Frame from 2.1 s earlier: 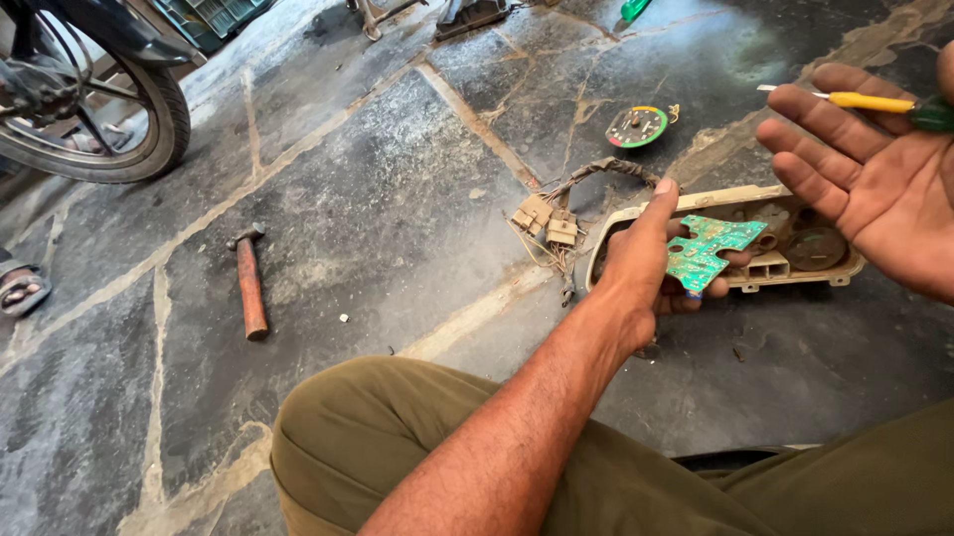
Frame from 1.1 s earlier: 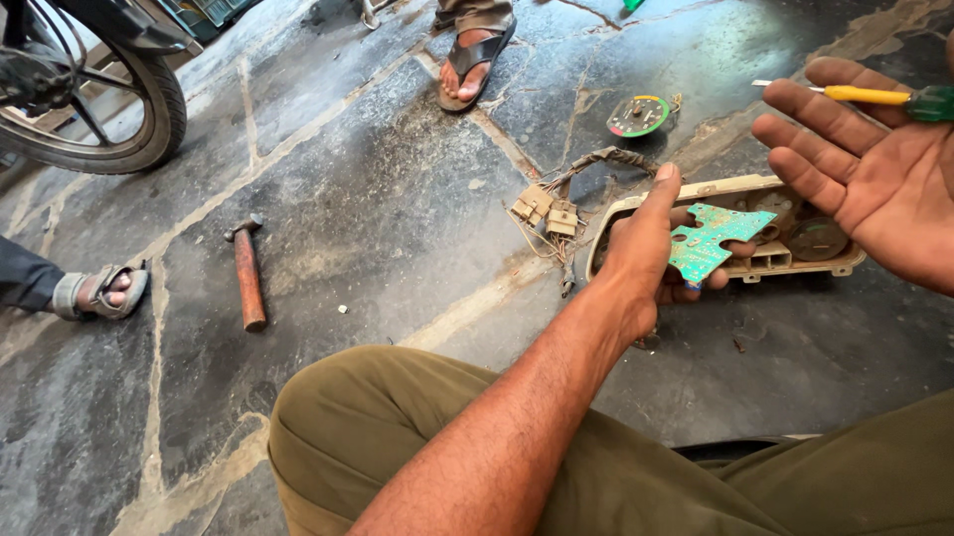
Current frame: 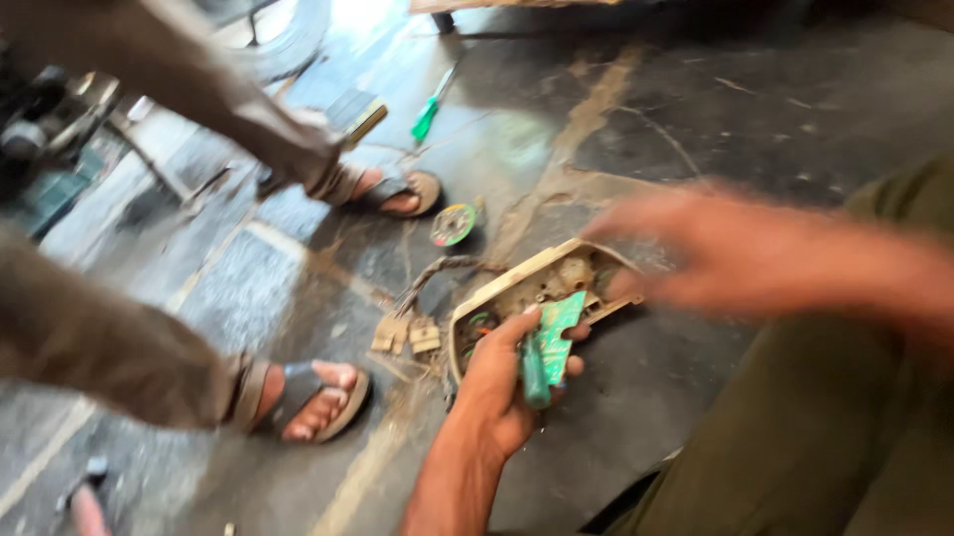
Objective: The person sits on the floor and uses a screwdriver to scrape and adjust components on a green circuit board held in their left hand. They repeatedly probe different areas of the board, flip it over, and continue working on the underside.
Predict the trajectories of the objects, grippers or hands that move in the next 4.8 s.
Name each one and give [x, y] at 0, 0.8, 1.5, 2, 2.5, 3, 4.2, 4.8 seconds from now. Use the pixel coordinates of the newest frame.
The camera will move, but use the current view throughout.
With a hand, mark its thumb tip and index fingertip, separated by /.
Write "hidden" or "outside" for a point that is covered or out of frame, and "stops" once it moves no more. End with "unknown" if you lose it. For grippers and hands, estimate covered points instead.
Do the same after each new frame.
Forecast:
green circuit board: [558, 331] [645, 297] [663, 284] [648, 298] [645, 309] [645, 312] [640, 308] [644, 288]
green-handled screwdriver with yellow sleeve: [531, 357] [618, 314] [639, 298] [627, 312] [625, 306] [627, 318] [628, 310] [737, 178]
left hand: [534, 308]/[570, 309] [623, 267]/[658, 284] [645, 256]/[675, 274] [630, 269]/[657, 286] [624, 260]/[652, 280] [628, 263]/[654, 282] [618, 240]/[656, 277] [616, 233]/[665, 264]
right hand: [618, 295]/[590, 234] [657, 194]/[624, 139] [614, 218]/[577, 170] [654, 235]/[611, 187] [656, 353]/[629, 287] [652, 354]/[616, 293] [655, 334]/[627, 292] [778, 167]/[745, 169]

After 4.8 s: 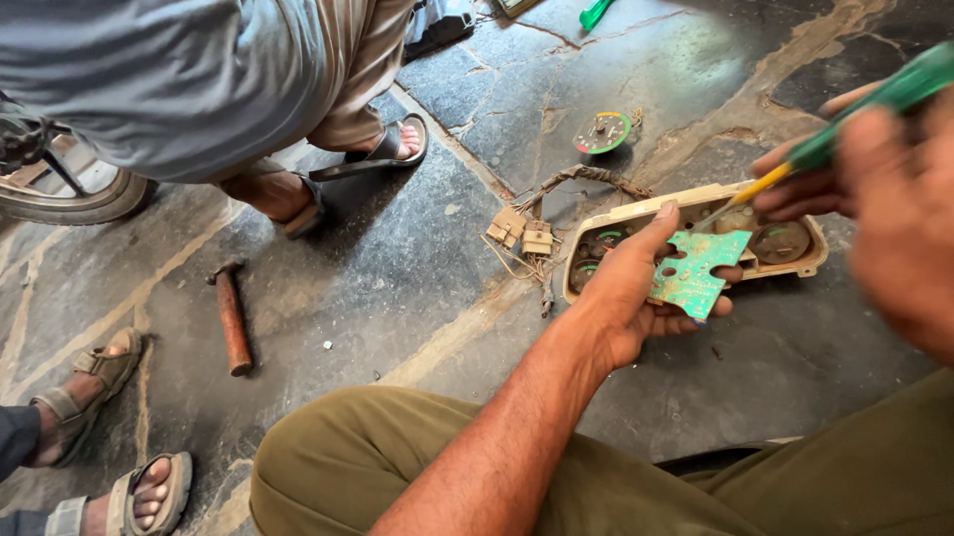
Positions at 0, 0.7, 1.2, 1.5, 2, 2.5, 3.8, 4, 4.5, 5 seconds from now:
green circuit board: [696, 268] [676, 263] [673, 244] [661, 240] [651, 231] [646, 235] [648, 237] [647, 237] [650, 239] [669, 219]
green-handled screwdriver with yellow sleeve: [820, 149] [898, 142] [893, 150] [876, 158] [840, 158] [808, 191] [769, 225] [764, 225] [751, 236] [845, 153]
left hand: [670, 208]/[722, 243] [678, 218]/[705, 231] [672, 215]/[693, 215] [653, 212]/[677, 210] [643, 204]/[674, 203] [602, 174]/[670, 197] [594, 173]/[660, 195] [593, 174]/[659, 197] [592, 171]/[675, 195] [615, 178]/[695, 191]
right hand: [875, 136]/[831, 138] [885, 106]/[884, 135] [896, 118]/[845, 162] [863, 124]/[827, 163] [813, 146]/[802, 158] [725, 217]/[726, 199] [695, 237]/[701, 229] [693, 239]/[700, 232] [686, 244]/[692, 226] [828, 124]/[805, 155]

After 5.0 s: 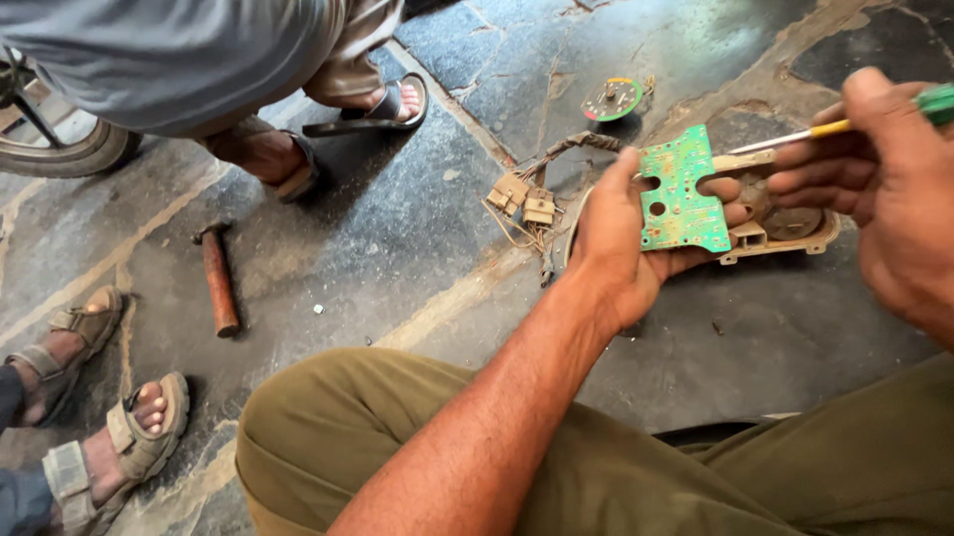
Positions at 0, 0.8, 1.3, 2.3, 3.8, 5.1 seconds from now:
green circuit board: [680, 191] [685, 249] [690, 254] [686, 244] [688, 240] [677, 232]
green-handled screwdriver with yellow sleeve: [872, 121] [828, 135] [824, 156] [834, 169] [830, 171] [811, 175]
left hand: [625, 146]/[708, 161] [650, 188]/[692, 223] [657, 194]/[704, 230] [648, 177]/[696, 216] [641, 171]/[682, 213] [628, 169]/[695, 196]
right hand: [857, 88]/[829, 123] [759, 163]/[754, 166] [744, 177]/[750, 176] [763, 158]/[752, 153] [755, 178]/[745, 167] [733, 188]/[724, 176]

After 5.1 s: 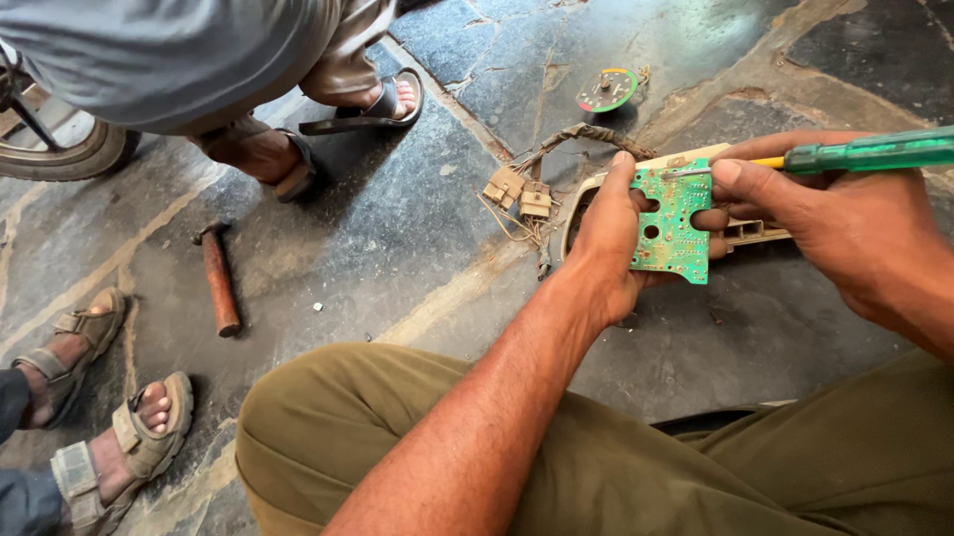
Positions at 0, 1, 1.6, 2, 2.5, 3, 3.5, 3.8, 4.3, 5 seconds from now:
green circuit board: [672, 220] [677, 223] [675, 224] [673, 224] [672, 229] [670, 233] [668, 237] [668, 240] [669, 238] [668, 229]
green-handled screwdriver with yellow sleeve: [806, 159] [800, 163] [794, 169] [790, 170] [786, 167] [779, 180] [777, 188] [772, 192] [777, 190] [781, 186]
left hand: [623, 158]/[690, 184] [633, 159]/[709, 177] [636, 160]/[717, 176] [634, 159]/[710, 175] [634, 163]/[706, 177] [631, 165]/[684, 188] [631, 165]/[684, 192] [631, 164]/[700, 194] [627, 167]/[677, 192] [624, 171]/[670, 186]
right hand: [727, 174]/[719, 162] [719, 172]/[714, 165] [715, 176]/[713, 167] [713, 176]/[711, 167] [713, 174]/[704, 167] [707, 191]/[704, 189] [702, 196]/[700, 197] [700, 201]/[699, 199] [702, 201]/[701, 200] [708, 189]/[707, 189]

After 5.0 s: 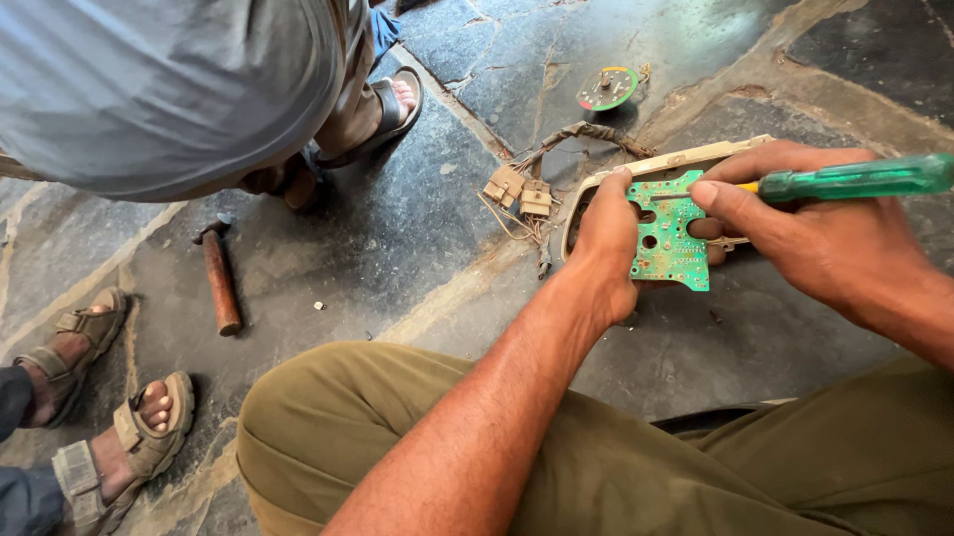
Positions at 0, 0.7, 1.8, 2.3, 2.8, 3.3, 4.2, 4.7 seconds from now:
left hand: [624, 172]/[670, 186] [637, 166]/[704, 177] [640, 164]/[708, 178] [634, 164]/[688, 184] [632, 166]/[692, 184] [632, 168]/[685, 186] stops
right hand: [707, 190]/[706, 190] [712, 184]/[703, 179] [713, 180]/[703, 170] [712, 179]/[701, 171] [713, 181]/[701, 179] stops

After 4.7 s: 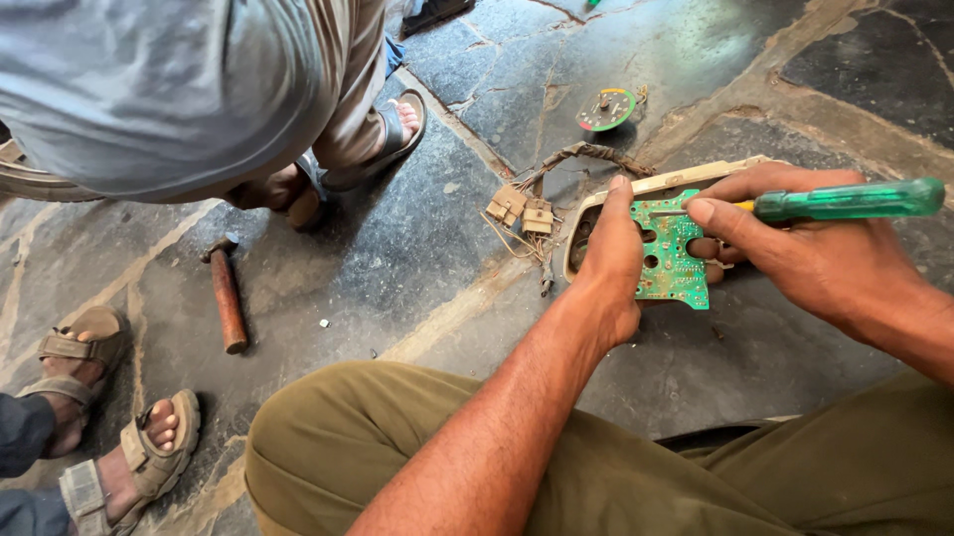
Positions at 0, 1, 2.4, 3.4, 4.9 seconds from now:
green-handled screwdriver with yellow sleeve: [775, 207] [773, 208] [774, 215] [770, 228] [776, 216]
left hand: [620, 181]/[678, 202] [621, 186]/[674, 203] [612, 187]/[671, 201] [601, 188]/[652, 201] [607, 182]/[655, 195]
right hand: [703, 210]/[700, 204] [701, 213]/[700, 206] [703, 224]/[696, 227] [696, 234]/[694, 220] [697, 224]/[701, 210]

